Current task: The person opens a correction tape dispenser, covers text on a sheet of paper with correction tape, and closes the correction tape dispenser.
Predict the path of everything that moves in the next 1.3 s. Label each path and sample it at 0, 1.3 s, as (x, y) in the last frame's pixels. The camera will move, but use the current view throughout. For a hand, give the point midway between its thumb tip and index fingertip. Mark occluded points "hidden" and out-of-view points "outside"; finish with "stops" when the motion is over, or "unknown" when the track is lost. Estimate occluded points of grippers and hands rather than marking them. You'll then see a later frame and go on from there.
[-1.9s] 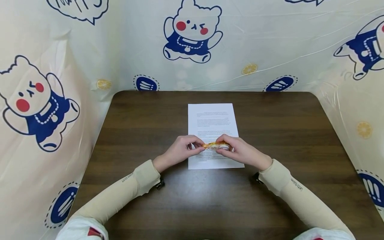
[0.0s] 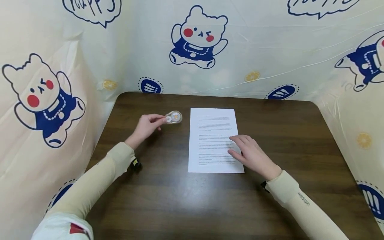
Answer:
correction tape dispenser: (173, 117) (147, 107)
left hand: (160, 119) (134, 113)

